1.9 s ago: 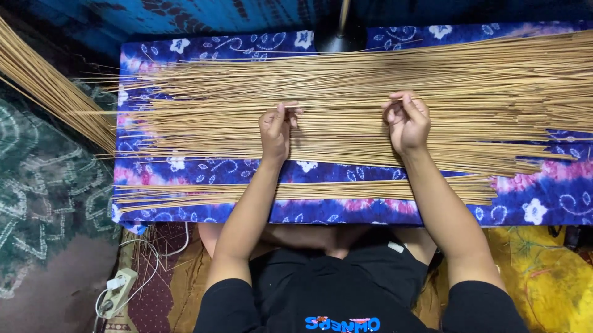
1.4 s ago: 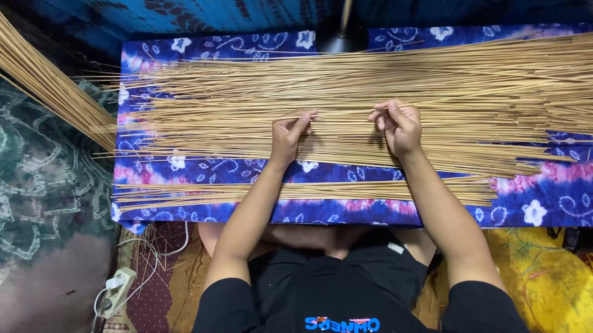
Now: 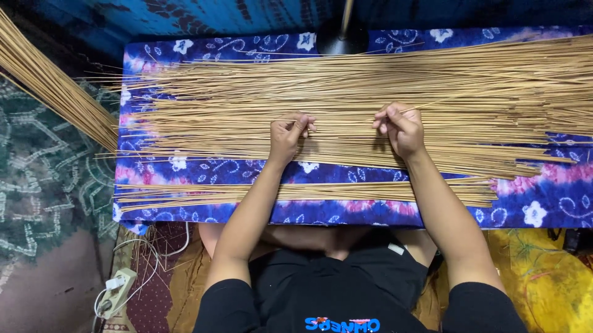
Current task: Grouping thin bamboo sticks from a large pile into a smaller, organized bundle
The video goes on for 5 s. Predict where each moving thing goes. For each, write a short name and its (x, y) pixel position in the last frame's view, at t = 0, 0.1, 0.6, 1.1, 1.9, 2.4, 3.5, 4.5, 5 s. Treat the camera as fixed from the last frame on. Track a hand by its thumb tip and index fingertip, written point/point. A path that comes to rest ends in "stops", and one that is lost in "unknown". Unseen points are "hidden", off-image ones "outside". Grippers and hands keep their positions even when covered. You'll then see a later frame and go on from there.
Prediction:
single thin bamboo stick: (276, 120) (276, 120) (271, 118) (274, 120) (275, 116) (239, 123) (265, 120) (254, 124) (247, 137)
left hand: (306, 115)/(314, 120) (306, 114)/(314, 117) (298, 111)/(306, 113) (302, 113)/(310, 115) (298, 111)/(307, 112) (303, 113)/(312, 114) (298, 112)/(307, 113) (298, 113)/(306, 115) (292, 120)/(299, 118)
right hand: (391, 106)/(380, 114) (394, 103)/(381, 110) (399, 99)/(384, 100) (388, 105)/(373, 105) (402, 98)/(389, 100) (395, 100)/(381, 105) (406, 98)/(390, 100) (400, 104)/(384, 101) (449, 96)/(447, 85)

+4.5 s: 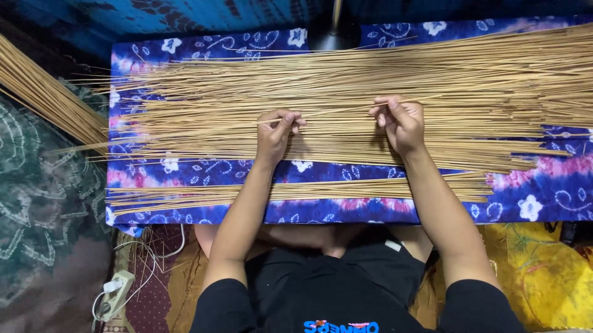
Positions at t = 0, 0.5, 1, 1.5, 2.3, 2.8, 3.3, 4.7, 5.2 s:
single thin bamboo stick: (248, 124) (241, 137) (264, 160) hidden hidden hidden hidden hidden hidden
small bundle of bamboo sticks: (298, 191) (298, 191) (298, 191) (298, 191) (315, 178) (311, 197) (315, 209) (313, 175) (316, 171)
left hand: (291, 112)/(300, 114) (286, 119)/(293, 117) (317, 154)/(322, 154) (328, 197)/(327, 209) (343, 201)/(328, 169) (329, 201)/(334, 185) (332, 213)/(333, 203) (312, 180)/(311, 169) (322, 170)/(326, 162)
right hand: (393, 101)/(377, 99) (442, 92)/(440, 81) (428, 156)/(423, 140) (432, 171)/(430, 171) (421, 201)/(431, 168) (431, 207)/(433, 190) (439, 221)/(436, 201) (444, 181)/(435, 170) (438, 180)/(427, 164)

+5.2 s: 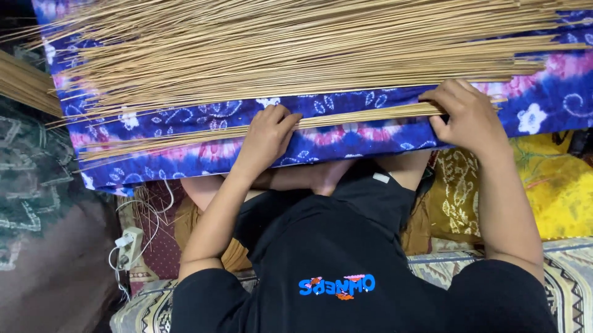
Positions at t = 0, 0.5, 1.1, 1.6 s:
small bundle of bamboo sticks: (293, 125) (287, 120) (283, 120) (278, 119)
right hand: (439, 113)/(424, 96) (419, 119)/(420, 94) (419, 97)/(423, 96) (404, 117)/(413, 102)

